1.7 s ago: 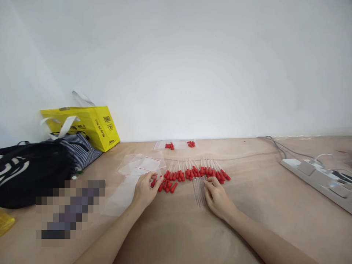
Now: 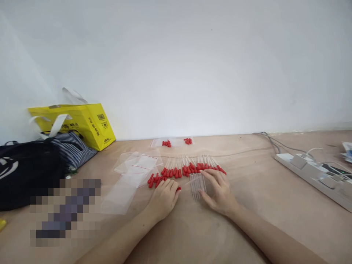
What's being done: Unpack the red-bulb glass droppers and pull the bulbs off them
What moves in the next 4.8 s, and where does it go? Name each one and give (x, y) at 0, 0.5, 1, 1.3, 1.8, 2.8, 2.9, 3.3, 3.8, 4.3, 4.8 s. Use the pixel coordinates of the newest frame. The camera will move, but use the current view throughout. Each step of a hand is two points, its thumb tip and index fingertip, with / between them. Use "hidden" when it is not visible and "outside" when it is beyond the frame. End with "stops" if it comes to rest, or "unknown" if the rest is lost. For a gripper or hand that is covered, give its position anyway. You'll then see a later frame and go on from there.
red rubber bulb: (179, 189) (185, 194) (186, 196) (185, 199) (184, 202) (163, 179) (161, 178) (154, 171) (154, 175) hidden hidden
glass dropper tube: (188, 183) (191, 194) (192, 196) (190, 199) (190, 201) (205, 186) (205, 186) (203, 187) (203, 187) (202, 187) hidden
left hand: (179, 189)/(178, 193) (186, 194)/(187, 189) (185, 196)/(187, 196) (184, 198)/(184, 201) (180, 198)/(183, 202) (165, 181)/(171, 169) (163, 179)/(167, 168) (154, 173)/(153, 170) (155, 175)/(152, 176) (161, 170)/(158, 170) (164, 162)/(160, 165)
right hand: (202, 189)/(200, 172) (196, 192)/(189, 190) (196, 195)/(192, 196) (197, 197)/(193, 197) (197, 198)/(194, 199) (217, 184)/(208, 177) (217, 185)/(207, 176) (212, 187)/(204, 185) (210, 187)/(201, 184) (207, 186)/(201, 186) (211, 182)/(205, 181)

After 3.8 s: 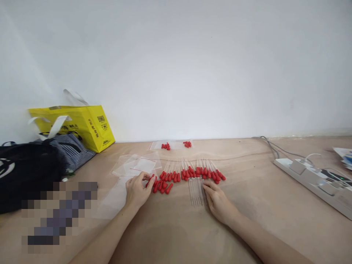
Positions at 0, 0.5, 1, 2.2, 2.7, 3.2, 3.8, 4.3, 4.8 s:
red rubber bulb: (162, 175) (162, 175) hidden (185, 201) hidden hidden (158, 177) (154, 178) (153, 180)
glass dropper tube: (167, 166) (167, 166) (164, 162) (190, 201) (205, 194) (207, 191) stops
left hand: (154, 178)/(151, 180) (159, 173)/(157, 174) (163, 165)/(159, 168) (186, 200)/(188, 199) (167, 192)/(173, 194) (163, 186)/(168, 178) (156, 181)/(156, 178) (155, 180)/(154, 180) (152, 174)/(152, 174)
right hand: (209, 192)/(200, 188) (206, 191)/(200, 191) (210, 186)/(204, 186) (193, 202)/(189, 197) (207, 193)/(203, 195) (215, 187)/(207, 181) (215, 191)/(205, 185) (209, 188)/(204, 184) (209, 187)/(206, 184)

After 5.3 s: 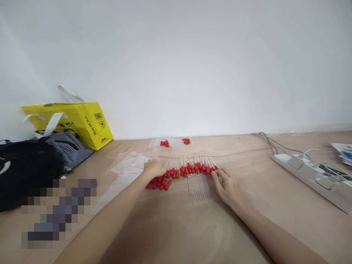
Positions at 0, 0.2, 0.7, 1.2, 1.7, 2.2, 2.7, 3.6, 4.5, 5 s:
red rubber bulb: (160, 164) (159, 161) (182, 193) (185, 194) (187, 194) (188, 198) (188, 199) (186, 202) (153, 172) (151, 175)
glass dropper tube: (167, 164) (165, 152) (191, 192) (191, 193) (192, 194) (193, 198) (193, 198) (192, 200) (202, 187) (200, 187)
left hand: (166, 168)/(160, 169) (161, 161)/(158, 165) (181, 193)/(178, 196) (185, 193)/(189, 190) (187, 194)/(190, 192) (186, 196)/(187, 199) (183, 197)/(187, 201) (180, 201)/(184, 206) (152, 173)/(150, 168) (152, 172)/(149, 170)
right hand: (215, 173)/(212, 176) (214, 174)/(212, 177) (197, 193)/(193, 187) (200, 192)/(192, 192) (198, 193)/(192, 194) (198, 195)/(194, 195) (200, 195)/(196, 196) (200, 196)/(196, 197) (206, 185)/(197, 179) (201, 185)/(198, 187)

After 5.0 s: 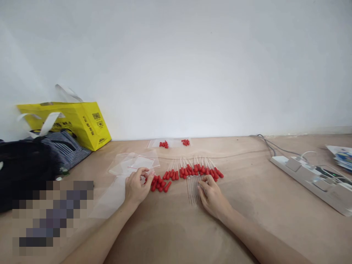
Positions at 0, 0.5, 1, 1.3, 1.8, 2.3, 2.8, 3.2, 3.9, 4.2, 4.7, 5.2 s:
glass dropper tube: (200, 188) (208, 189) hidden hidden hidden hidden hidden hidden hidden hidden hidden hidden
red rubber bulb: (168, 175) hidden hidden hidden (180, 192) (184, 196) (185, 202) (183, 204) (163, 177) (157, 169) hidden hidden
glass dropper tube: (172, 166) (168, 161) (165, 156) (172, 166) (189, 189) (190, 196) (190, 202) (189, 203) (207, 189) (203, 189) (201, 189) hidden
red rubber bulb: hidden hidden hidden hidden (167, 174) (167, 174) (167, 174) (167, 174) (167, 174) (167, 174) (167, 174) (169, 182)
left hand: (152, 173)/(149, 172) (166, 170)/(163, 173) (164, 162)/(160, 169) (170, 173)/(169, 179) (180, 192)/(178, 196) (185, 196)/(188, 191) (183, 200)/(184, 201) (178, 200)/(180, 203) (161, 183)/(166, 173) (156, 172)/(156, 168) (166, 169)/(161, 173) (171, 169)/(166, 172)
right hand: (201, 187)/(198, 189) (214, 177)/(214, 182) (210, 181)/(208, 182) (212, 183)/(209, 184) (198, 195)/(193, 185) (197, 196)/(188, 193) (195, 200)/(191, 200) (197, 200)/(195, 200) (210, 185)/(200, 178) (205, 186)/(200, 188) (202, 188)/(200, 191) (209, 178)/(208, 183)

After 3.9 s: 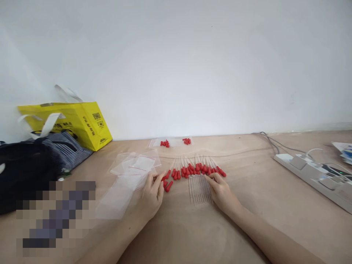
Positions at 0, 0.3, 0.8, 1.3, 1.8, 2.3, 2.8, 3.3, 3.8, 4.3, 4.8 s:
red rubber bulb: (165, 177) (158, 169) hidden hidden hidden hidden hidden hidden hidden hidden hidden
red rubber bulb: (168, 174) (168, 174) (168, 174) (170, 182) (173, 191) (181, 196) (183, 198) (185, 202) (185, 204) (179, 191) (177, 188)
glass dropper tube: (173, 164) (173, 164) (173, 164) (172, 164) (188, 185) (188, 196) (189, 199) (190, 201) (190, 203) (202, 188) (201, 188)
left hand: (162, 183)/(167, 173) (157, 171)/(157, 168) (167, 169)/(162, 173) (173, 169)/(168, 172) (175, 192)/(175, 195) (182, 197)/(184, 196) (184, 198)/(187, 196) (184, 200)/(184, 202) (182, 200)/(183, 205) (175, 194)/(182, 183) (172, 190)/(177, 188)
right hand: (213, 184)/(202, 177) (207, 186)/(202, 188) (204, 187)/(202, 191) (211, 177)/(210, 182) (207, 184)/(203, 174) (194, 195)/(187, 195) (195, 197)/(188, 197) (197, 200)/(190, 201) (201, 200)/(195, 201) (209, 189)/(198, 179) (208, 186)/(199, 185)

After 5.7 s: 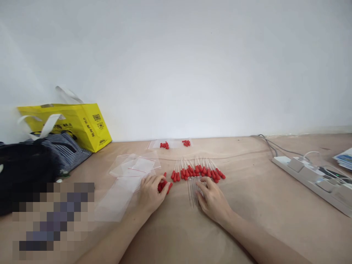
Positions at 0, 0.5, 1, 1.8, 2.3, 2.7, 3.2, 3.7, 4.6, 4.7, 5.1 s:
red rubber bulb: (173, 175) hidden hidden (184, 200) (185, 202) (184, 203) (185, 206) (185, 207) (177, 194) stops
glass dropper tube: (176, 165) (174, 162) (173, 159) (189, 199) (189, 202) (189, 203) (190, 206) (189, 207) (210, 189) (210, 189) (205, 190)
left hand: (167, 183)/(165, 183) (172, 173)/(170, 175) (174, 161)/(170, 167) (181, 202)/(182, 202) (183, 202)/(188, 197) (183, 202)/(186, 203) (181, 205)/(186, 208) (180, 206)/(186, 208) (173, 197)/(180, 187) (174, 197)/(180, 191) (177, 196)/(179, 195)
right hand: (200, 191)/(195, 185) (206, 190)/(201, 190) (209, 188)/(205, 189) (192, 200)/(188, 198) (192, 200)/(187, 198) (195, 201)/(190, 204) (196, 203)/(191, 205) (196, 205)/(191, 207) (213, 185)/(205, 184) (213, 184)/(206, 185) (207, 184)/(203, 187)

